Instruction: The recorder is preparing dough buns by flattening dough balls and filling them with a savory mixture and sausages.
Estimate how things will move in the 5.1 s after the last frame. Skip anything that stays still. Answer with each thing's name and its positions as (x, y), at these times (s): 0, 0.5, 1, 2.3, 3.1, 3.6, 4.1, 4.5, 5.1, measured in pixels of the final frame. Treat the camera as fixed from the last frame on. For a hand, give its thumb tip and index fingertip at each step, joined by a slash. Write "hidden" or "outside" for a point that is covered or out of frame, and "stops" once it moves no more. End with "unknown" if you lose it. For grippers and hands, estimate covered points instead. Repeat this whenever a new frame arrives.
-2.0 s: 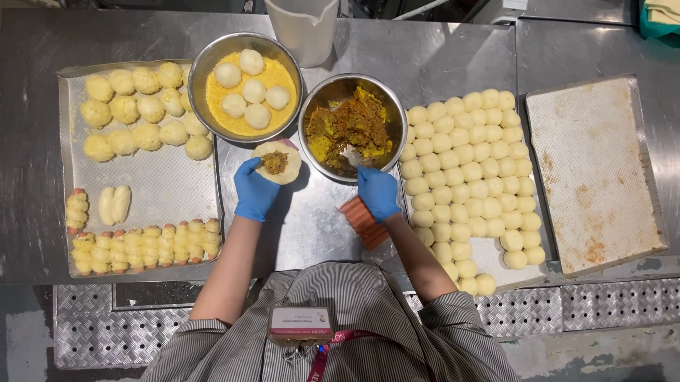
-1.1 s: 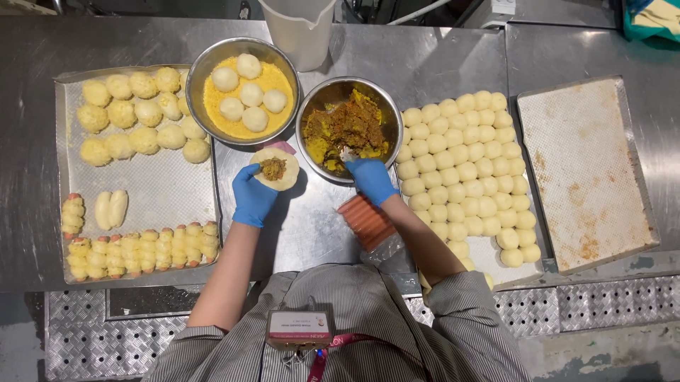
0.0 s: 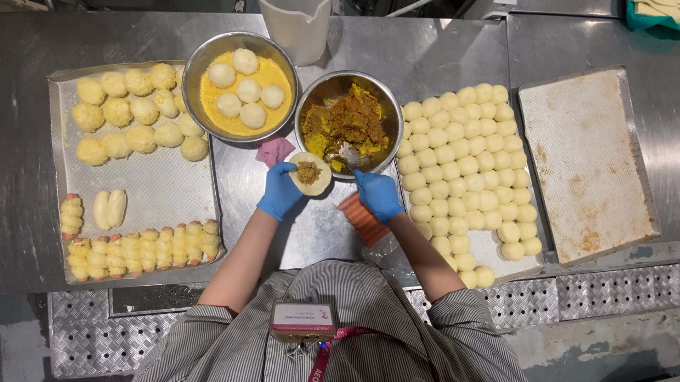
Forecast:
dough wrapper with savory filling: (309, 173) (309, 174) (326, 147) (335, 187) (354, 221) (351, 222) (348, 229) (352, 222) (360, 212)
metal spoon: (350, 157) (351, 158) (334, 144) (380, 169) stops
left hand: (292, 165)/(310, 158) (291, 168)/(310, 160) (304, 139)/(323, 127) (333, 185)/(331, 161) (353, 224)/(364, 187) (344, 224)/(353, 179) (346, 216)/(368, 209) (346, 221)/(348, 208) (353, 208)/(356, 188)
right hand: (360, 181)/(358, 178) (356, 173)/(355, 169) (355, 175)/(350, 157) (367, 192)/(369, 182) (371, 220)/(375, 191) (366, 225)/(372, 201) (365, 229)/(367, 221) (361, 231)/(359, 219) (368, 223)/(366, 211)

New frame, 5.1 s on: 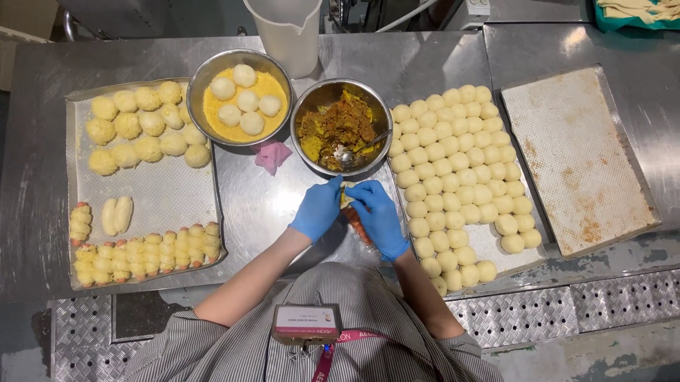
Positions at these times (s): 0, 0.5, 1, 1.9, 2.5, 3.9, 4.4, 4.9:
dough wrapper with savory filling: (345, 194) (352, 188) (354, 193) (355, 191) (345, 199) (333, 166) (320, 180) (260, 141)
left hand: (339, 192)/(341, 175) (342, 187)/(342, 182) (355, 201)/(360, 180) (352, 171)/(371, 170) (344, 165)/(359, 183) (322, 158)/(324, 145) (286, 170)/(304, 158) (250, 197)/(266, 184)
right hand: (353, 202)/(350, 190) (362, 195)/(366, 172) (364, 196)/(366, 188) (357, 194)/(359, 179) (354, 202)/(344, 183) (333, 219)/(320, 190) (325, 201)/(328, 189) (227, 194)/(220, 165)

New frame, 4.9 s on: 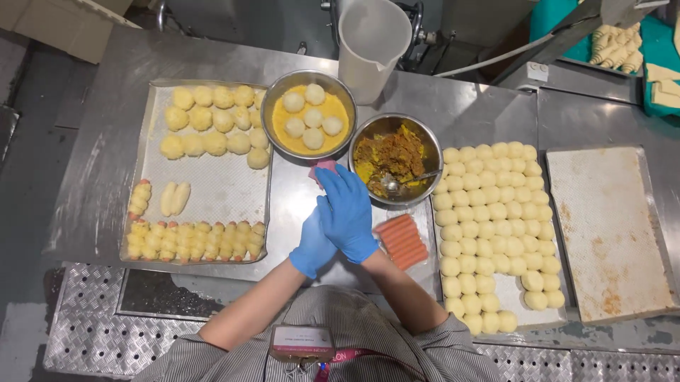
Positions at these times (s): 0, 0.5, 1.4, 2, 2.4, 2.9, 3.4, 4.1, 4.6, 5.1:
dough wrapper with savory filling: (322, 151) (282, 120) (273, 110) (279, 111) stops
pale dough ball: (517, 266) (517, 266) (517, 266) (547, 262) (385, 228) (334, 231) (328, 229) (326, 230) (325, 218) (326, 218)
left hand: (323, 204)/(340, 194) (285, 116)/(281, 105) (318, 122)/(312, 112) (409, 216)/(408, 209) (386, 233)/(390, 215) (330, 245)/(330, 230) (324, 249)/(329, 227) (317, 235)/(329, 212) (310, 248)/(320, 225) (310, 256)/(318, 232)
right hand: (319, 199)/(321, 172) (353, 207)/(362, 184) (500, 294)/(512, 291) (532, 245)/(538, 255) (390, 236)/(399, 228) (334, 246)/(339, 233) (333, 246)/(332, 230) (335, 236)/(331, 212) (320, 250)/(327, 226) (310, 260)/(319, 240)

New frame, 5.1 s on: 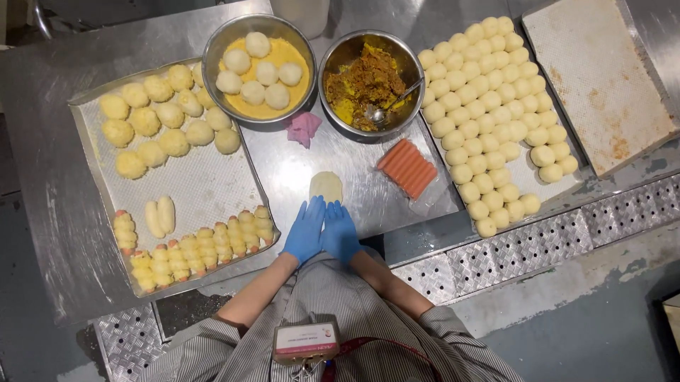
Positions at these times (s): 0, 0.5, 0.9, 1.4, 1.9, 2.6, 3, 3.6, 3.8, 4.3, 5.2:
pale dough ball: (326, 188) (329, 200) (331, 204) (327, 202) (324, 198) (320, 216) (321, 188) (337, 202) (338, 238) (336, 211) (328, 213)
left hand: (326, 230)/(324, 205) (329, 221)/(322, 193) (332, 208)/(325, 181) (325, 234)/(319, 206) (316, 233)/(320, 213) (318, 208)/(314, 204) (307, 190)/(312, 177) (313, 177)/(308, 166) (320, 217)/(329, 198) (323, 199)/(315, 186) (324, 202)/(345, 182)
right hand: (327, 233)/(327, 211) (330, 222)/(335, 194) (330, 209)/(328, 181) (329, 237)/(332, 209) (324, 215)/(317, 199) (320, 215)/(319, 180) (316, 205)/(326, 182) (366, 176)/(365, 171) (344, 219)/(350, 193) (360, 182)/(357, 179) (321, 212)/(336, 162)

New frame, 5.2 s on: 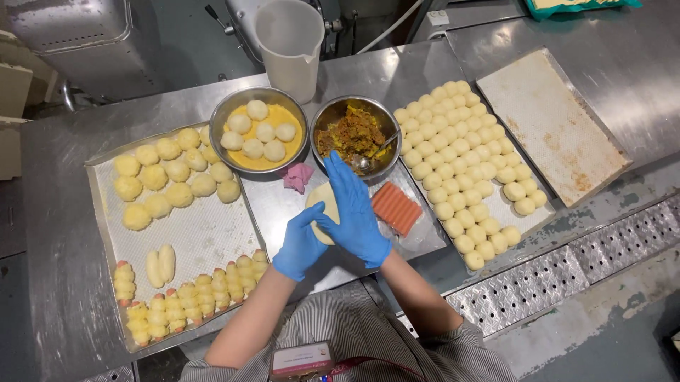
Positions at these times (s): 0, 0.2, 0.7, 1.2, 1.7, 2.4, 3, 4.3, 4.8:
pale dough ball: (323, 210) (316, 214) (320, 196) (333, 191) (347, 182) (339, 180) (339, 178) (332, 165) (332, 176)
left hand: (319, 206)/(337, 190) (305, 214)/(316, 203) (310, 199)/(316, 187) (326, 189)/(329, 181) (341, 178)/(348, 170) (333, 176)/(337, 170) (332, 175)/(338, 168) (312, 160)/(326, 148) (312, 168)/(327, 160)
right hand: (317, 208)/(328, 162) (375, 142)/(383, 119) (396, 145)/(399, 144) (398, 142)/(388, 133) (365, 154)/(368, 153) (380, 149)/(372, 143) (380, 161)/(377, 160) (393, 157)/(393, 159) (386, 161)/(383, 159)

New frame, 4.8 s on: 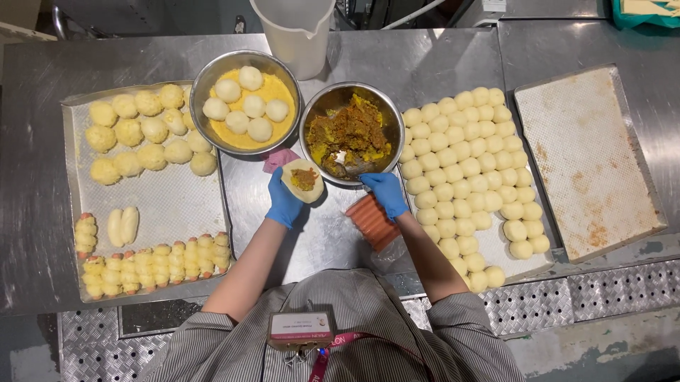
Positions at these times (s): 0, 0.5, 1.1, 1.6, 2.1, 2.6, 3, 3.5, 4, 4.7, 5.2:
pale dough ball: (303, 180) (331, 145) (320, 153) (334, 179) (335, 199) (343, 207) (344, 211) (346, 211) (348, 219) (349, 215) (353, 206)
metal spoon: (352, 169) (336, 144) (372, 160) stops
left hand: (281, 169)/(302, 161) (304, 133)/(325, 125) (314, 148)/(321, 135) (339, 184)/(335, 152) (339, 197)/(331, 170) (341, 205)/(339, 175) (338, 212)/(339, 180) (335, 203)/(354, 198) (346, 214)/(353, 209) (347, 210)/(348, 197) (348, 197)/(349, 190)
right hand: (363, 178)/(362, 174) (354, 181)/(351, 162) (388, 163)/(393, 165) (367, 190)/(366, 181) (355, 203)/(350, 190) (356, 209)/(353, 194) (355, 213)/(353, 193) (364, 213)/(363, 205) (351, 224)/(348, 215) (354, 218)/(351, 208) (358, 217)/(355, 209)

